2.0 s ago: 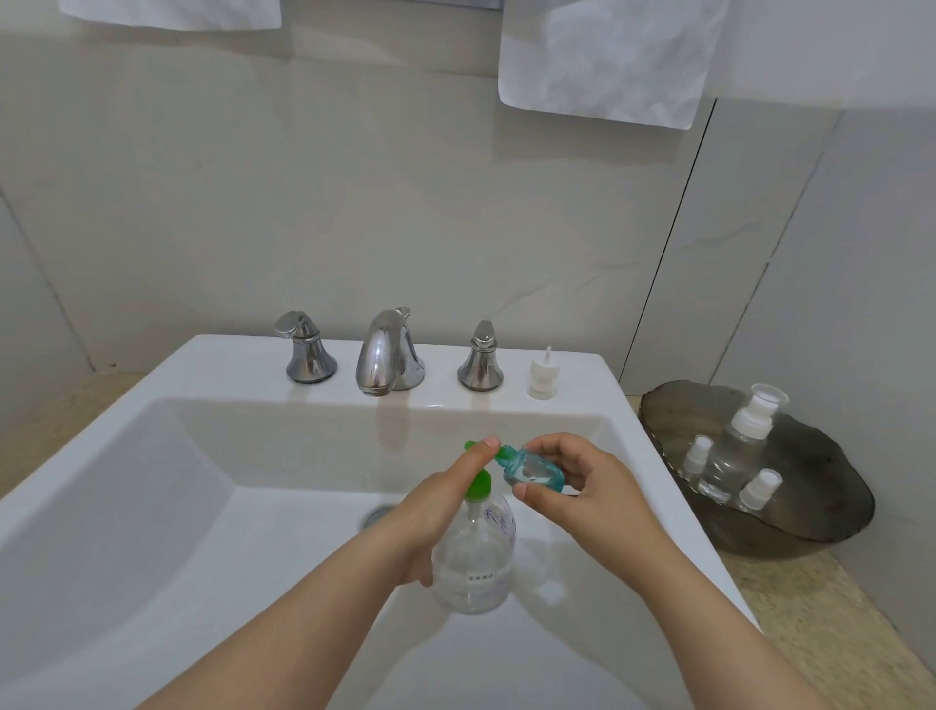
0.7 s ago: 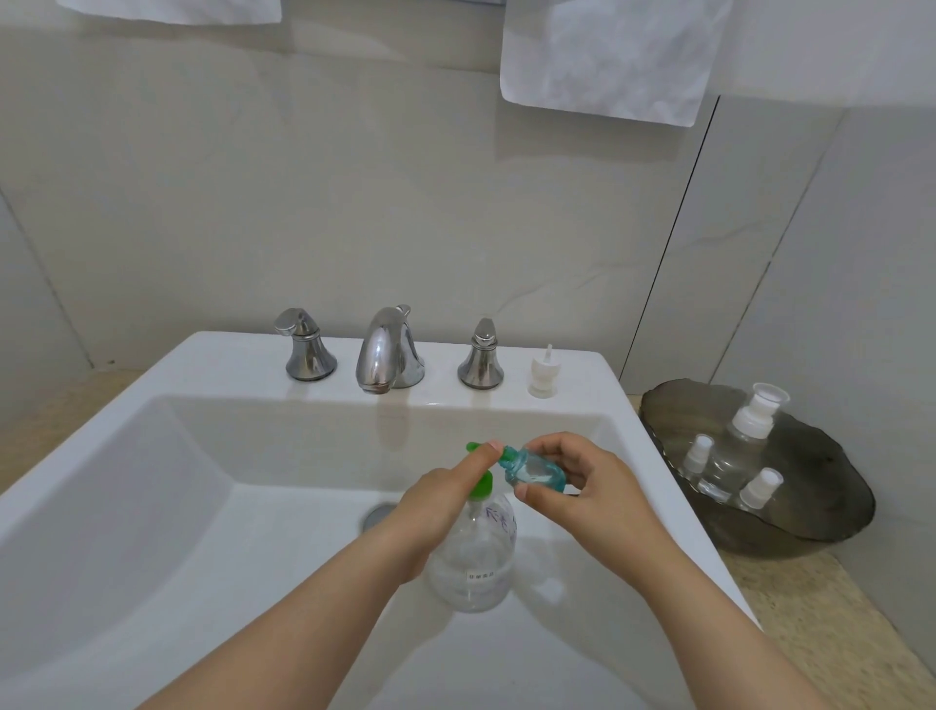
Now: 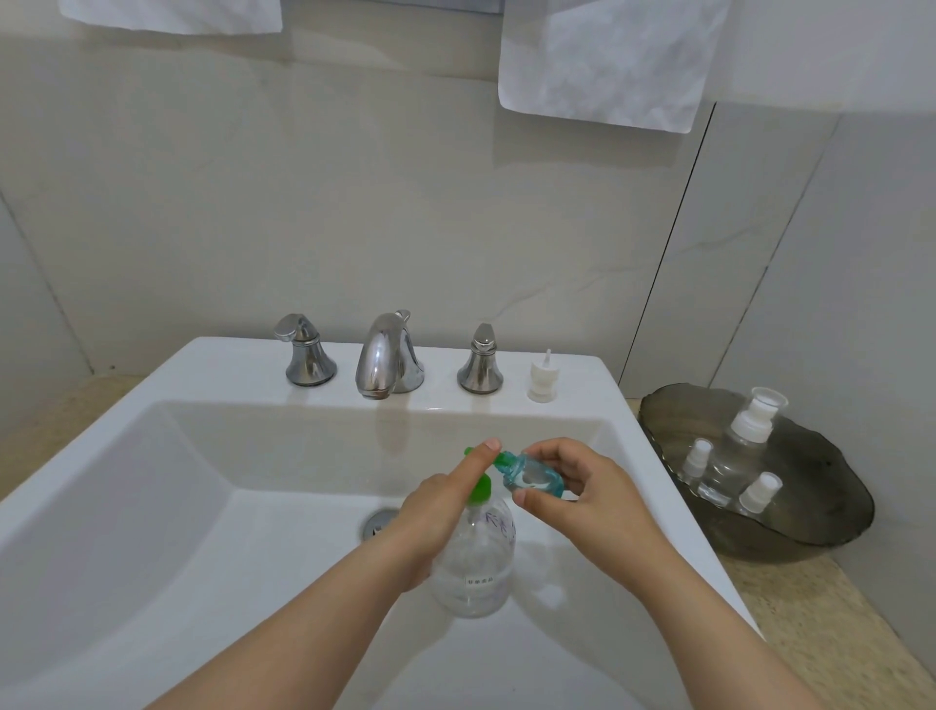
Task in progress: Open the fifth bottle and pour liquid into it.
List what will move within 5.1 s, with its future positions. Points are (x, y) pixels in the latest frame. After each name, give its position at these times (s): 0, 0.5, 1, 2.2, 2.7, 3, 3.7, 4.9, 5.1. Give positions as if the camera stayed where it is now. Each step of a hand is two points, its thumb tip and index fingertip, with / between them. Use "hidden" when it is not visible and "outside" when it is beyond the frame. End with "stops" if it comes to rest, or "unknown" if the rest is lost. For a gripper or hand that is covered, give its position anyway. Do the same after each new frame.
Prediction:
left hand: (489, 438)/(482, 472) (496, 449)/(490, 490) (488, 438)/(481, 474) (487, 440)/(482, 476) (490, 438)/(483, 471) (505, 450)/(492, 486) (493, 436)/(491, 469) (489, 439)/(500, 464) (491, 444)/(511, 470)

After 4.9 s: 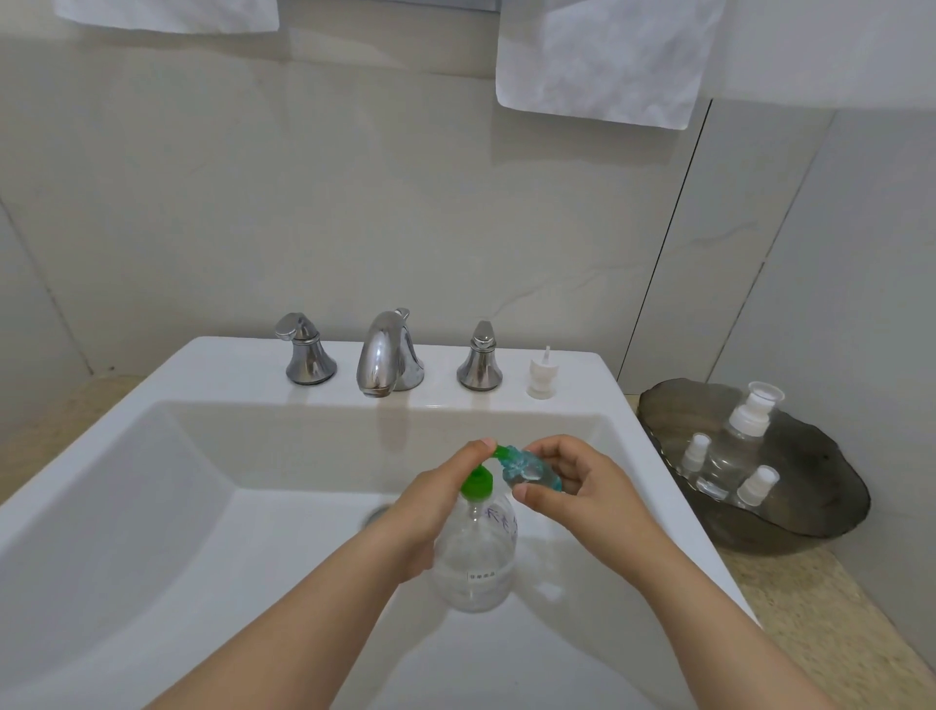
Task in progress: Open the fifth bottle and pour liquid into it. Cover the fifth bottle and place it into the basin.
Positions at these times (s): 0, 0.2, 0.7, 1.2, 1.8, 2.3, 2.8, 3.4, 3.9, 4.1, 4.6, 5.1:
small blue bottle: (531, 471) (521, 480) (523, 488) (521, 479) (522, 484) (521, 488) (519, 482) (522, 486) (527, 484) (542, 463) (632, 406) (665, 406)
left hand: (490, 435)/(500, 460) (491, 440)/(511, 465) (496, 456)/(502, 479) (489, 437)/(500, 465) (494, 448)/(498, 478) (504, 450)/(499, 479) (493, 443)/(502, 475) (504, 452)/(503, 484) (491, 447)/(499, 472) (489, 421)/(490, 472) (493, 442)/(492, 420) (556, 385)/(536, 386)
right hand: (514, 492)/(522, 464) (509, 499)/(515, 470) (512, 507)/(519, 478) (510, 496)/(517, 467) (510, 501)/(517, 471) (508, 506)/(515, 474) (510, 502)/(515, 471) (511, 506)/(518, 475) (515, 501)/(522, 470) (531, 478)/(538, 447) (615, 408)/(638, 391) (641, 400)/(678, 391)

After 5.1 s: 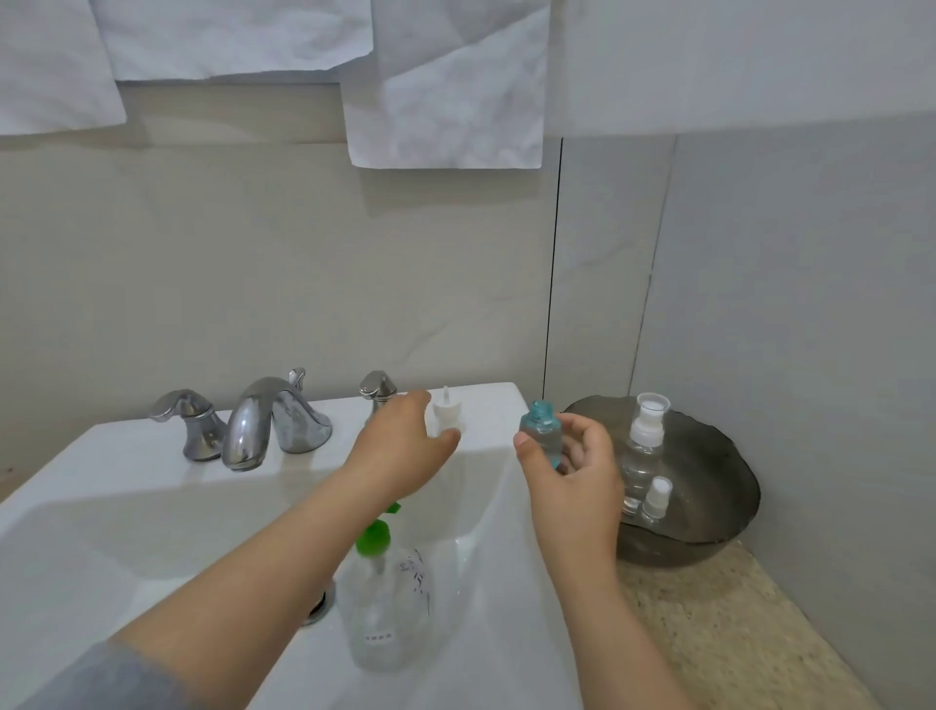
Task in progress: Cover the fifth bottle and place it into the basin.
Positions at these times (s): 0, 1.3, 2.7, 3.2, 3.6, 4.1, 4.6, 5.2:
small blue bottle: (541, 435) (463, 464) stops
white spray cap with clear cover: (446, 414) (388, 413) (430, 423) stops
left hand: (451, 426)/(432, 429) (408, 441)/(390, 404) (442, 447)/(452, 410) (417, 430)/(430, 371) (437, 412)/(421, 386) (437, 435)/(435, 367) (445, 400)/(425, 362) (452, 414)/(431, 399)
right hand: (520, 432)/(549, 419) (442, 475)/(464, 446) (434, 479)/(452, 443) (436, 465)/(446, 433) (436, 464)/(443, 435) (444, 463)/(446, 438) stops

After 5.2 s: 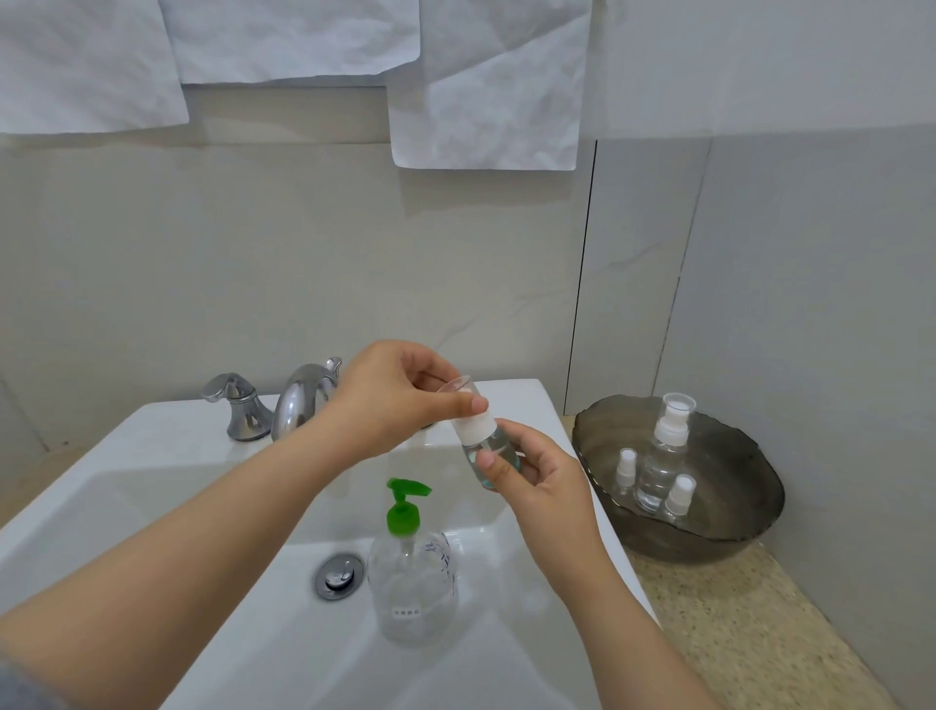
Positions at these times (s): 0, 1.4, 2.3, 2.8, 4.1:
clear bottle with green pump: (411, 572) (411, 572) (411, 572) (411, 572) (459, 433)
small blue bottle: (491, 457) (728, 492) (705, 516) stops
white spray cap with clear cover: (468, 413) (742, 448) (705, 472) (720, 488) (720, 488)
left hand: (487, 404)/(466, 390) (488, 473)/(493, 444) (535, 487)/(547, 460) (492, 483)/(500, 448) (460, 355)/(448, 362)
right hand: (477, 455)/(473, 425) (722, 479)/(731, 467) (710, 483)/(717, 471) (722, 468)/(719, 438) (567, 510)/(556, 494)

